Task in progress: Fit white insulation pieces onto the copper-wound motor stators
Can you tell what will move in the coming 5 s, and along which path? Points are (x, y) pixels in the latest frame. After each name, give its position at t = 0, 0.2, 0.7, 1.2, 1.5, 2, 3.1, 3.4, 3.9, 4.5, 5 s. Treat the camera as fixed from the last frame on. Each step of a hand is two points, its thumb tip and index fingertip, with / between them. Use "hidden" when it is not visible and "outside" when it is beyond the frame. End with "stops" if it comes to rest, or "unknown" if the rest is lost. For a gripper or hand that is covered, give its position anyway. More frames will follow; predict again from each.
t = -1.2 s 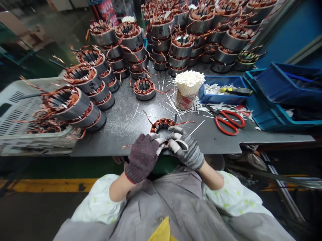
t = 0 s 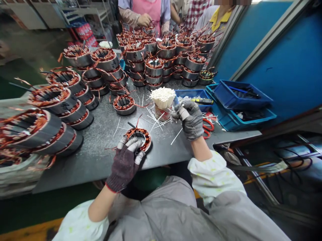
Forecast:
thin white insulation strip: hidden (161, 134) (147, 151) (148, 148) (148, 148) (148, 148) hidden hidden hidden hidden hidden
left hand: (142, 152)/(144, 144) (143, 151)/(145, 145) (143, 150)/(143, 145) (145, 148)/(147, 143) (144, 149)/(146, 144) (145, 150)/(147, 144) (143, 152)/(144, 147) (149, 159)/(152, 152) (137, 157)/(141, 155) (145, 151)/(147, 146) (141, 158)/(145, 153)
right hand: (178, 107)/(180, 107) (171, 143)/(170, 142) (156, 158)/(152, 160) (150, 150)/(152, 153) (151, 147)/(152, 149) (148, 150)/(149, 151) (153, 145)/(153, 153) (148, 140)/(146, 143) (147, 150)/(146, 150) (179, 135)/(174, 129) (173, 94)/(176, 95)

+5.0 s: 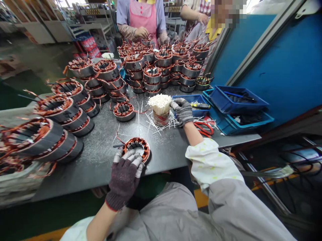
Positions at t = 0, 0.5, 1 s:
thin white insulation strip: hidden (159, 147) (150, 164)
left hand: (140, 165)/(143, 160) (141, 161)/(145, 152) (142, 160)/(144, 153)
right hand: (170, 101)/(173, 102) (171, 159)/(171, 159) (161, 181)/(158, 183)

